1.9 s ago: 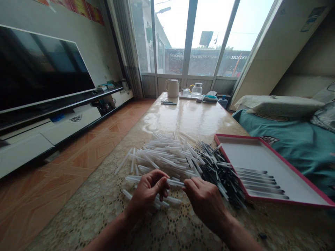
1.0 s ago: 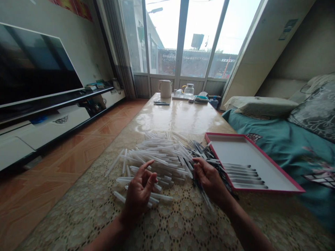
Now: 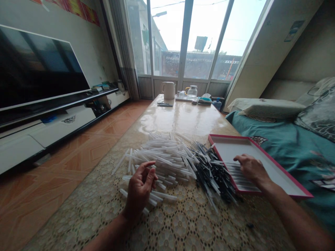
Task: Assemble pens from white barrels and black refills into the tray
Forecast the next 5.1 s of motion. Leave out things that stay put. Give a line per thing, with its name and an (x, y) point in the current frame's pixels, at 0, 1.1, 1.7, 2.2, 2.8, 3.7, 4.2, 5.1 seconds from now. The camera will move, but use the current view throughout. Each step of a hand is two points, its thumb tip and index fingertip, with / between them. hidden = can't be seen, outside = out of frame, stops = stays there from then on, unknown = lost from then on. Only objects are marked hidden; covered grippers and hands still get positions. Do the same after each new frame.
white pen barrel: hidden (160, 179) (154, 173) (153, 172) (148, 169) (156, 174) (156, 173) (160, 178)
left hand: (156, 169)/(155, 164) (168, 179)/(169, 176) (157, 170)/(160, 174) (157, 170)/(158, 173) (152, 168)/(152, 168) (159, 173)/(159, 172) (158, 172)/(158, 172) (166, 178)/(166, 177)
right hand: (241, 161)/(233, 160) (179, 186)/(178, 188) (207, 175)/(207, 176) (206, 176)/(208, 179) (188, 184)/(187, 185) (207, 169)/(198, 175) (201, 183)/(200, 186) (179, 185)/(182, 186)

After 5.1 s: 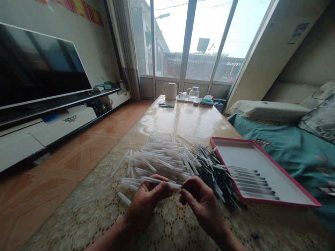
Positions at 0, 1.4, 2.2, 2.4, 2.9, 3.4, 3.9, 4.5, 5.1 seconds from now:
white pen barrel: (161, 182) (163, 184) (163, 183) (163, 184) (163, 185) (169, 191) (183, 179) (183, 184) (177, 189)
left hand: (168, 183)/(167, 182) (169, 185)/(169, 183) (169, 185)/(169, 183) (169, 185)/(169, 183) (169, 186)/(169, 184) (173, 195)/(175, 186) (152, 209)/(155, 205) (157, 179)/(156, 179) (159, 176)/(158, 175)
right hand: (181, 191)/(184, 191) (184, 187)/(184, 202) (183, 189)/(182, 195) (183, 188)/(183, 199) (183, 189)/(185, 205) (180, 196)/(175, 197) (188, 187)/(185, 192) (189, 190)/(185, 192) (184, 195)/(180, 196)

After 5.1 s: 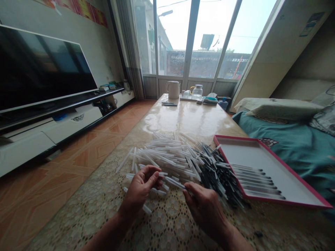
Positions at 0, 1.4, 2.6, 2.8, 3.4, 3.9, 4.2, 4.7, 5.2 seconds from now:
white pen barrel: (179, 184) (178, 193) (242, 164) stops
translucent pen cap: (162, 174) (169, 189) hidden hidden hidden hidden hidden hidden hidden
white pen barrel: hidden hidden hidden hidden hidden (164, 181) (159, 176) (159, 177) (157, 174)
left hand: (162, 172)/(161, 171) (171, 186)/(171, 190) (162, 171)/(162, 167) (160, 170)/(161, 168) (168, 177)/(168, 177) (172, 180)/(175, 179) (164, 173)/(167, 177) (165, 173)/(167, 178) (163, 173)/(165, 174)
right hand: (186, 191)/(182, 192) (183, 193)/(191, 214) (249, 163)/(240, 163) (243, 159)/(237, 158) (199, 177)/(192, 176) (183, 191)/(181, 190) (206, 173)/(206, 175) (206, 177)/(209, 179) (197, 173)/(195, 173)

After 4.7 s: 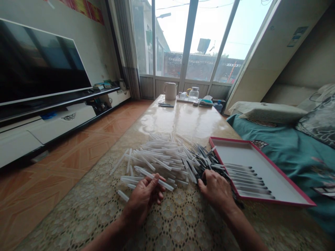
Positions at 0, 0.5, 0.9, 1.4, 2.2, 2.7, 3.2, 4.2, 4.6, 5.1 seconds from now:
black pen refill: hidden (190, 172) (177, 183) hidden hidden hidden hidden hidden hidden hidden
left hand: (162, 176)/(164, 181) (159, 175)/(161, 176) (160, 175)/(162, 177) (165, 179)/(166, 180) (159, 177)/(159, 175) (161, 178)/(162, 178) (162, 179)/(163, 178) (163, 180)/(165, 179) stops
right hand: (202, 179)/(205, 181) (193, 175)/(192, 175) (184, 187)/(180, 190) (182, 187)/(180, 183) (211, 172)/(206, 168) (208, 171)/(205, 171) (180, 182)/(183, 184) (177, 186)/(178, 187) (176, 185)/(177, 186) (178, 184)/(177, 190)

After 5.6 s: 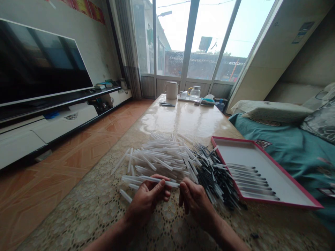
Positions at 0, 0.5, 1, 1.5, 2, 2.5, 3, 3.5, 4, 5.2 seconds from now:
white pen barrel: (160, 181) (159, 181) (159, 181) (160, 181) (159, 182) (165, 183) (178, 175) (177, 175) (174, 180) (171, 184)
left hand: (167, 181)/(169, 181) (167, 181)/(168, 180) (166, 181)/(168, 180) (167, 181)/(168, 181) (167, 182)/(168, 184) (172, 189)/(169, 179) (156, 196)/(162, 195) (161, 197)/(169, 198) (158, 173)/(157, 174) (165, 178)/(165, 179)
right hand: (181, 183)/(181, 197) (179, 186)/(178, 191) (179, 186)/(179, 189) (179, 185)/(181, 196) (179, 187)/(180, 201) (176, 193)/(172, 194) (182, 184)/(179, 185) (183, 184)/(180, 187) (185, 187)/(182, 191) (180, 186)/(181, 191)

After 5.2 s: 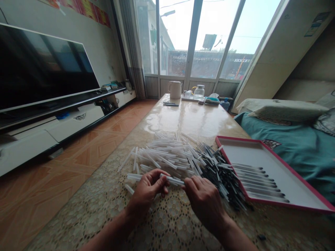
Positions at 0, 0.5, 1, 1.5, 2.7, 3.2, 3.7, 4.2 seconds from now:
white pen barrel: (175, 181) (177, 184) (189, 169) (237, 147) (246, 163) stops
white pen barrel: hidden hidden hidden hidden hidden (187, 174) (167, 176) (165, 174)
left hand: (170, 176)/(169, 177) (169, 180)/(169, 180) (169, 176)/(167, 164) (168, 177)/(168, 171) (177, 193)/(178, 197) (171, 186)/(175, 188) (170, 178)/(174, 174) (166, 173)/(170, 173)
right hand: (184, 185)/(185, 190) (183, 187)/(186, 197) (192, 178)/(190, 183) (245, 153)/(243, 152) (196, 182)/(193, 182) (199, 178)/(198, 179) (183, 185)/(184, 189) (208, 180)/(209, 180)

